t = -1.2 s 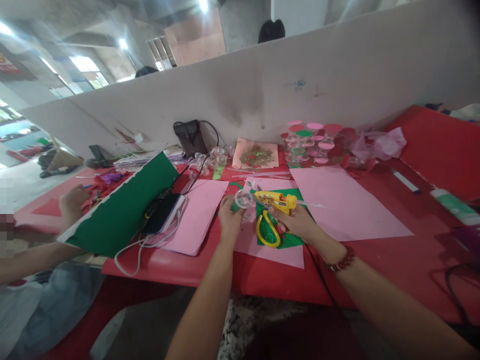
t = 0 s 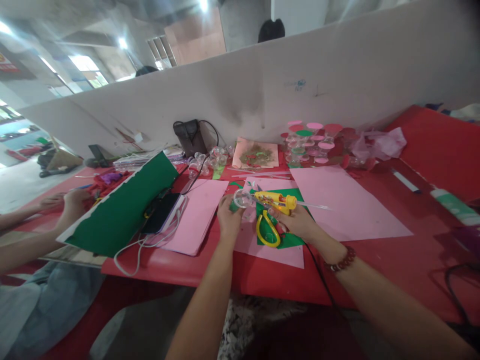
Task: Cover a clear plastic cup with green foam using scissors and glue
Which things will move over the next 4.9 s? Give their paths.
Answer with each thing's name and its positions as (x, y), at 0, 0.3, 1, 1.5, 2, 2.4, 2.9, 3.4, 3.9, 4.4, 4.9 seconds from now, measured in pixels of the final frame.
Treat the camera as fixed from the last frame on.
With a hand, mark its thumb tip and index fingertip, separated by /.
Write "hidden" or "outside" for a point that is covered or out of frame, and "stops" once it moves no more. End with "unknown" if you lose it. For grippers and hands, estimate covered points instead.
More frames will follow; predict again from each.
right hand: (268, 210)/(272, 217) (268, 210)/(273, 218) (266, 212)/(275, 222) (267, 212)/(273, 221) (266, 214)/(275, 225) (265, 215)/(278, 228) (264, 217)/(279, 231) (263, 220)/(276, 230) (263, 222)/(277, 232) (262, 222)/(270, 229) (262, 222)/(269, 227)

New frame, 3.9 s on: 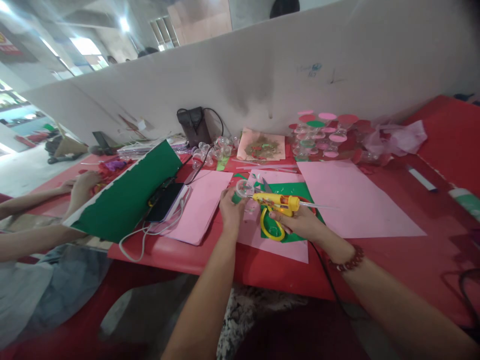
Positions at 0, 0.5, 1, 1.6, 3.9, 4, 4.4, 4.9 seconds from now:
clear plastic cup with green base: (241, 191) (244, 191) (246, 192) (248, 194) (232, 189) (232, 188) (234, 189) (234, 192)
yellow hot glue gun: (281, 202) (281, 203) (281, 203) (283, 199) (366, 204) stops
scissors with yellow and red handles: (272, 219) (272, 219) (272, 219) (272, 219) (273, 209) (273, 209) (286, 200) (321, 196)
left hand: (245, 198)/(243, 188) (247, 200)/(245, 189) (248, 200)/(246, 189) (251, 200)/(250, 190) (241, 192)/(238, 190) (241, 192)/(238, 190) (244, 195)/(239, 195) (258, 215)/(247, 206)
right hand: (268, 215)/(282, 225) (267, 215)/(275, 222) (267, 215)/(273, 220) (270, 210)/(278, 220) (275, 224)/(281, 200) (275, 223)/(282, 200) (287, 209)/(289, 197) (309, 205)/(317, 209)

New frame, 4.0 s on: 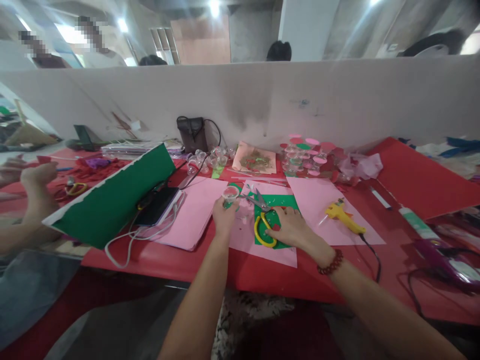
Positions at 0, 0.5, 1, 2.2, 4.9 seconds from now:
scissors with yellow and red handles: (265, 218) (278, 210) (309, 207) (368, 224) (308, 235)
green foam sheet: (276, 217) (276, 217) (285, 222) (279, 213) (263, 164)
left hand: (237, 200)/(234, 199) (239, 204)/(235, 203) (253, 222)/(243, 214) (253, 229)/(249, 223) (231, 187)/(232, 182)
right hand: (267, 232)/(273, 210) (278, 218)/(280, 208) (300, 214)/(306, 218) (354, 236)/(355, 217) (297, 237)/(288, 230)

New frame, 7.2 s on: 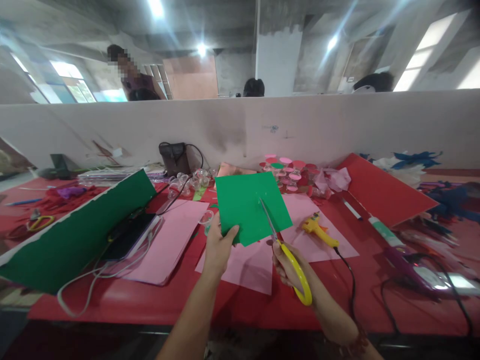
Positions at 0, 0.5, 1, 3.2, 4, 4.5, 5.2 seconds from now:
scissors with yellow and red handles: (283, 250) (284, 249) (283, 245) (310, 252) (307, 261) (294, 272) (304, 265)
green foam sheet: hidden hidden hidden hidden (257, 231) (243, 228) (239, 245)
right hand: (272, 241)/(273, 252) (272, 239)/(272, 251) (276, 243)/(275, 248) (306, 238)/(295, 244) (294, 255)/(290, 251) (285, 263)/(277, 262) (294, 260)/(291, 254)

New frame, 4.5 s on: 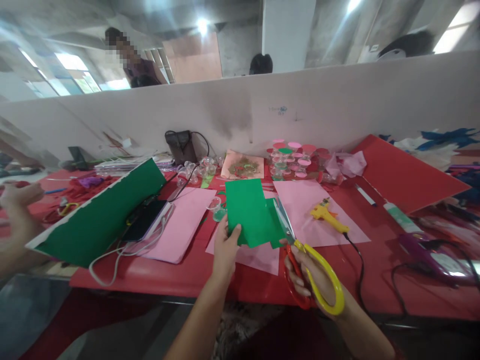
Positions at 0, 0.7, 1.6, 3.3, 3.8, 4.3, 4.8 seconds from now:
scissors with yellow and red handles: (300, 255) (311, 248) (326, 252) hidden (264, 216) stops
green foam sheet: (248, 212) (244, 229) (246, 226) stops
green foam strip: (276, 223) (276, 223) (283, 228) (226, 159) (255, 168) (255, 172) (256, 173)
left hand: (239, 224)/(229, 212) (240, 233)/(234, 218) (279, 229)/(285, 230) (215, 176)/(213, 181) (240, 186)/(238, 191) (240, 190)/(239, 196) (240, 191)/(238, 198)
right hand: (290, 246)/(283, 246) (300, 243)/(297, 238) (310, 251)/(305, 255) unknown

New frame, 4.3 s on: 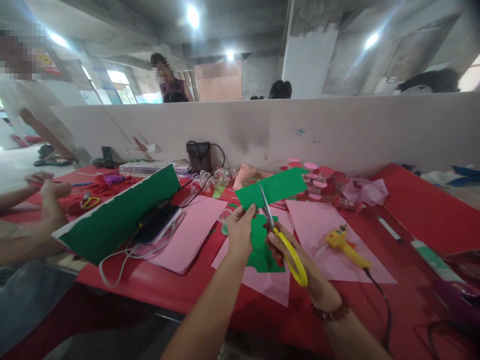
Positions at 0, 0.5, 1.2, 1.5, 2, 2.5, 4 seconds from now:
clear plastic cup with green base: (225, 222) (225, 222) (225, 222) (225, 222) (225, 222) (225, 222) (232, 202)
scissors with yellow and red handles: (279, 237) (278, 238) (279, 237) (280, 241) (273, 246) (275, 257) (268, 239)
green foam strip: (271, 188) (272, 190) (273, 194) (277, 210) (278, 221) stops
small green foam piece: hidden hidden hidden (252, 212) (246, 233) (252, 236) (273, 189)
left hand: (256, 205)/(254, 211) (257, 206)/(253, 213) (260, 209)/(256, 213) (262, 217)/(257, 221) (252, 240)/(250, 237) (246, 240)/(240, 238) (240, 206)/(238, 202)
right hand: (266, 237)/(266, 230) (264, 238)/(263, 230) (269, 230)/(267, 237) (266, 229)/(266, 245) (275, 249)/(273, 238) (260, 227)/(265, 231) (276, 181)/(277, 182)

